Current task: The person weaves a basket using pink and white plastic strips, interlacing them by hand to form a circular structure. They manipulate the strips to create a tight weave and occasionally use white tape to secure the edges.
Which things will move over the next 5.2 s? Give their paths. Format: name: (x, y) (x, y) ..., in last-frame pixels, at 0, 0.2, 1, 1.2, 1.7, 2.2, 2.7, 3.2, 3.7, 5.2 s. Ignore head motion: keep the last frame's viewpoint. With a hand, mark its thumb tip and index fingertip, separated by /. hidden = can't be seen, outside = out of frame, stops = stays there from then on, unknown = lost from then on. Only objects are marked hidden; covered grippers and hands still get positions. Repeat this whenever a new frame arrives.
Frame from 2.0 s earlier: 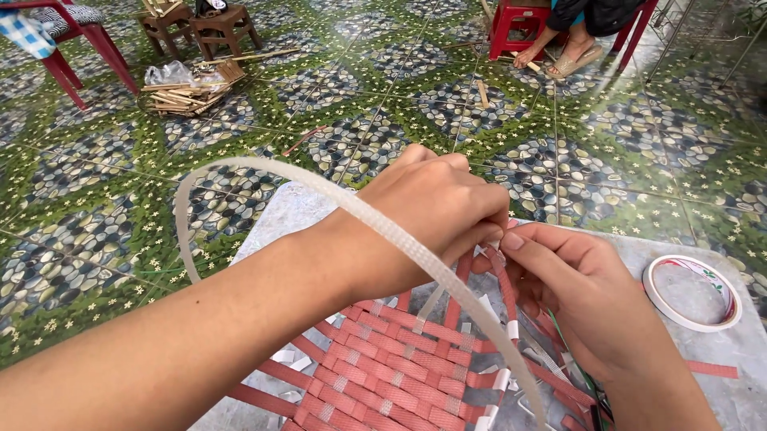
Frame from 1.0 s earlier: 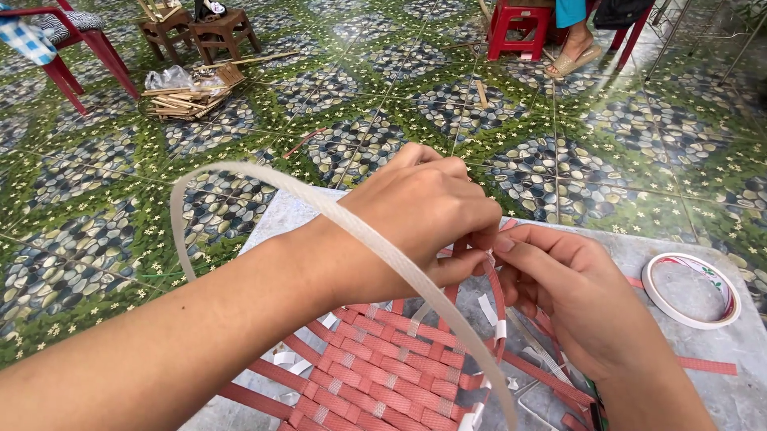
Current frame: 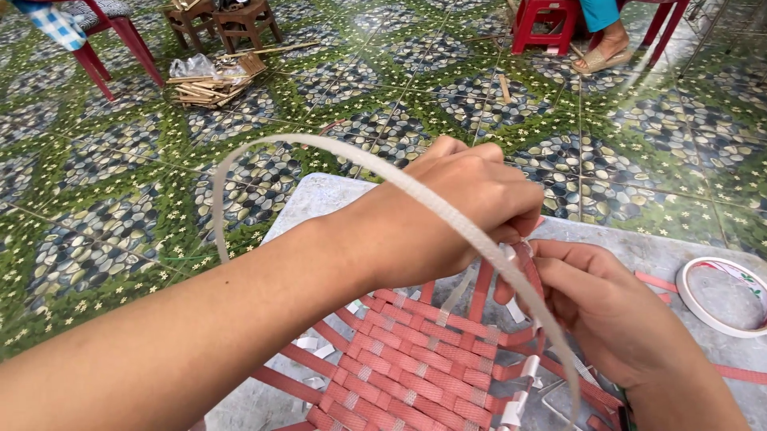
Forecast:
pink woven basket with white handle: (413, 347) (416, 345) (407, 351) (410, 349) (406, 348) (408, 353) (408, 352) (406, 352) (406, 351) (355, 357)
left hand: (512, 227)/(502, 242) (521, 232)/(505, 241) (501, 227)/(502, 241) (495, 225)/(501, 238) (500, 231)/(504, 242) (516, 251)/(503, 242) (521, 250)/(515, 235) (521, 260)/(503, 248) (496, 244)/(499, 239) (438, 249)/(490, 191)
right hand: (522, 265)/(498, 273) (524, 256)/(495, 271) (524, 269)/(512, 280) (526, 268)/(511, 281) (551, 248)/(574, 295) (536, 246)/(508, 242) (535, 245)/(515, 243) (535, 246)/(511, 238) (521, 258)/(497, 235) (485, 251)/(453, 284)

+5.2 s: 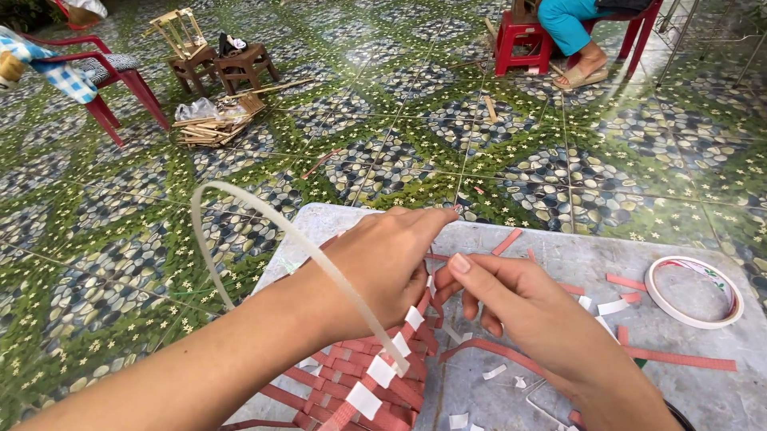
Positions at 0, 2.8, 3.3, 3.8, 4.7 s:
pink woven basket with white handle: (348, 365) (318, 352) (298, 358) (300, 389) (322, 391)
left hand: (414, 266)/(455, 213) (180, 427)/(172, 385) unknown
right hand: (455, 265)/(432, 296) (430, 303)/(403, 341) (449, 293)/(425, 316) outside outside

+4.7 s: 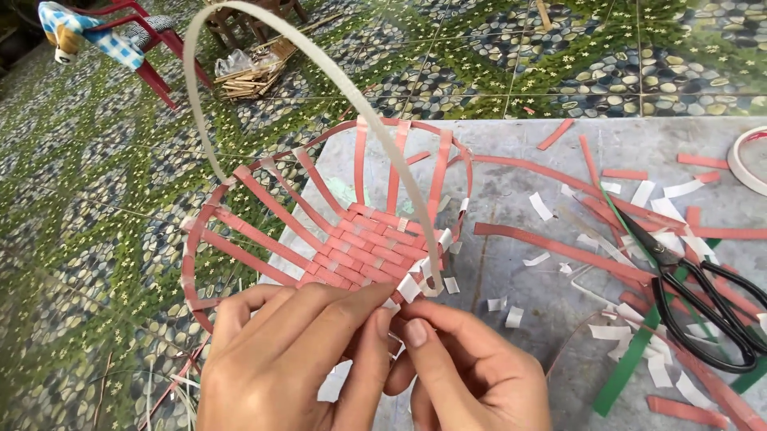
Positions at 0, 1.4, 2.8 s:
pink woven basket with white handle: (348, 245) (345, 248) (331, 248)
left hand: (380, 304)/(391, 298) (364, 293)/(372, 308) (379, 339)/(402, 315)
right hand: (411, 327)/(396, 307) (408, 319)/(410, 315) (459, 334)/(480, 337)

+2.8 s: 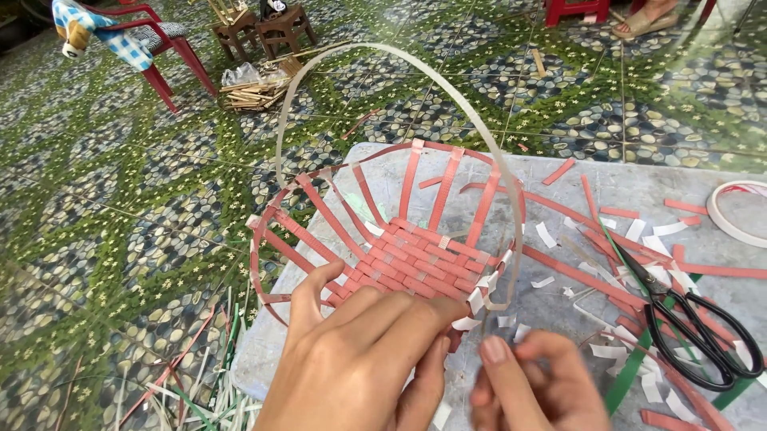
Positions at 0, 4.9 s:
pink woven basket with white handle: (395, 254) (376, 273)
left hand: (437, 336)/(459, 316) (425, 340)/(430, 360)

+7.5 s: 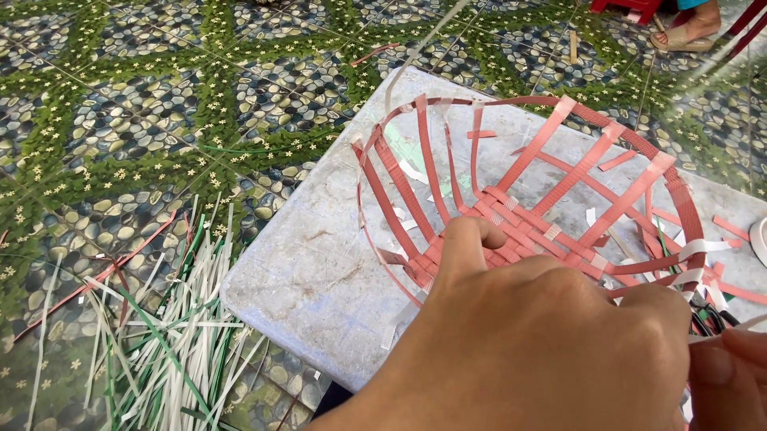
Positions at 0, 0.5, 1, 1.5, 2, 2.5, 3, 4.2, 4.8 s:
left hand: (631, 381)/(602, 370) (599, 344)/(619, 342) (588, 344)/(614, 353) (593, 341)/(623, 345) (613, 343)/(633, 329) (621, 345)/(638, 333) (664, 343)/(640, 314) (623, 325)/(625, 295) (670, 381)/(688, 336)

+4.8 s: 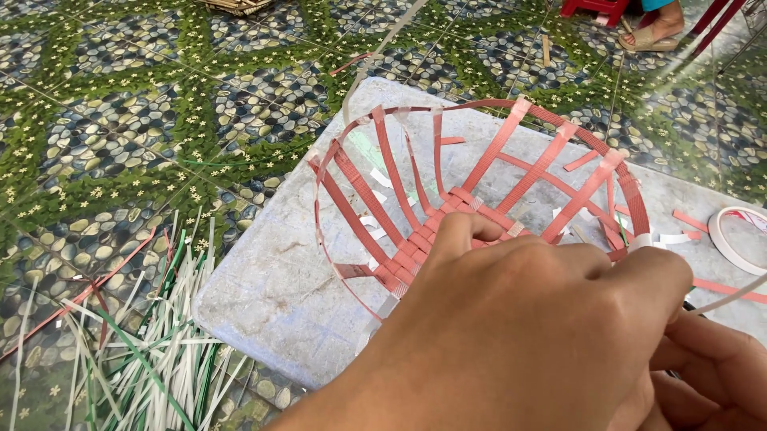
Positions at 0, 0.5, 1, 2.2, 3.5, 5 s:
pink woven basket with white handle: (473, 236) (478, 236) (479, 237) (479, 237) (500, 242) (543, 253)
left hand: (596, 371)/(613, 328) (651, 390)/(648, 357) (622, 376)/(669, 312) (607, 373)/(643, 265) (613, 353)/(628, 232) (638, 374)/(681, 242)
right hand: (625, 367)/(648, 307) (667, 379)/(676, 349) (637, 364)/(664, 329) (676, 380)/(681, 375) (589, 395)/(573, 378) outside/(643, 430)

